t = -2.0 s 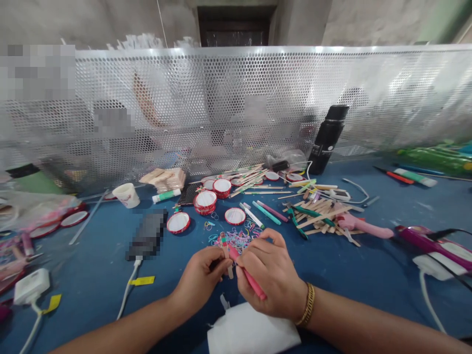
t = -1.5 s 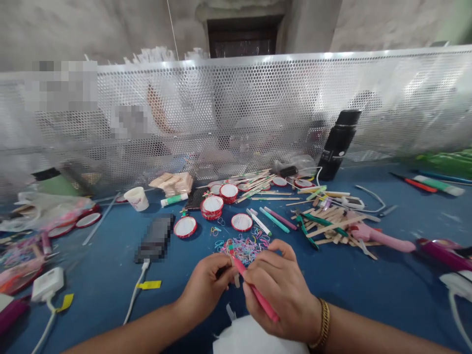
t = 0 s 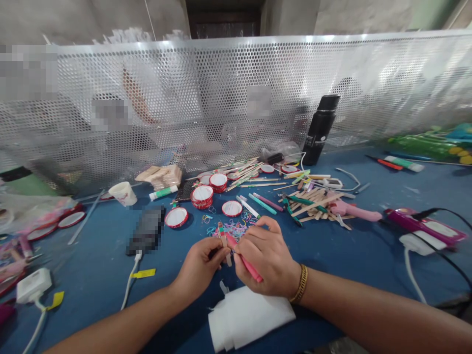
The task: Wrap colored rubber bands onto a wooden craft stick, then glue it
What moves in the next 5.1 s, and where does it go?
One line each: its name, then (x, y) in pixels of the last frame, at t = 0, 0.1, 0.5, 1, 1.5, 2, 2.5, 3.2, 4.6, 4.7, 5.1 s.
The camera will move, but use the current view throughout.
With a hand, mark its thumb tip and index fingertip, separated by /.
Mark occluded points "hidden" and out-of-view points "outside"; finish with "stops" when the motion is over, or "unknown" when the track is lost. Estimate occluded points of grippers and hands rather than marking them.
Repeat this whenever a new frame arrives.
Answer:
pink marker: (244, 259) (243, 259) (243, 259) (241, 259) (240, 260) (240, 261) (240, 260) (242, 261) (259, 200) stops
right hand: (238, 253)/(242, 259) (237, 256)/(240, 260) (237, 253)/(239, 257) (235, 255)/(238, 259) (234, 257)/(239, 261) (234, 258)/(238, 262) (235, 255)/(241, 262) (235, 257)/(242, 262) (264, 200)/(263, 198) (263, 204)/(261, 202) (262, 202)/(263, 206)

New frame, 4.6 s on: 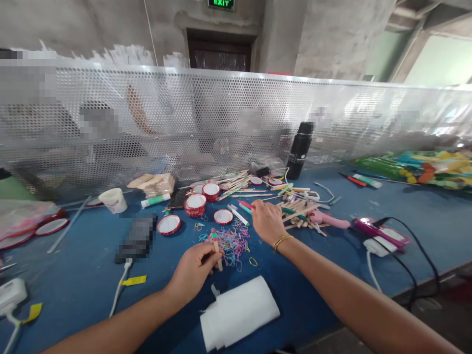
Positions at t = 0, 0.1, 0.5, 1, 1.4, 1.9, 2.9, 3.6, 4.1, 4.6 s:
pink marker: (251, 208) (250, 211) (250, 212) (248, 215) (246, 215) hidden hidden hidden (250, 218) (250, 218)
white marker with green end: (238, 215) (238, 215) (238, 215) (238, 215) (238, 215) (238, 215) (238, 215) (237, 213) (249, 207) (247, 208)
right hand: (255, 208)/(254, 207) (254, 212)/(253, 211) (253, 211)/(255, 214) (253, 212)/(253, 217) (247, 212)/(251, 216) (235, 204)/(235, 200) (243, 215)/(246, 217) (243, 216)/(245, 217) (254, 208)/(255, 210) (243, 206)/(246, 209)

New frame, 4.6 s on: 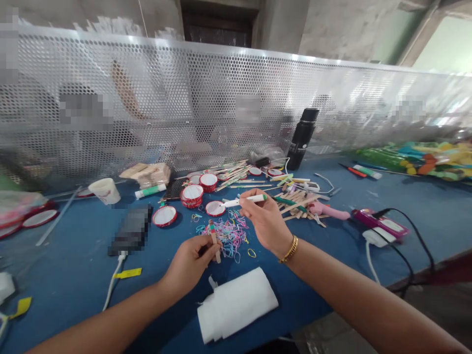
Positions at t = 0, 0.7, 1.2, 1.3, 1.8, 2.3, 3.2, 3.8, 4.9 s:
white marker with green end: (245, 201) (233, 255) (231, 254) (230, 254) (231, 254) (230, 256) stops
right hand: (240, 199)/(244, 201) (228, 251)/(228, 254) (224, 250)/(226, 255) stops

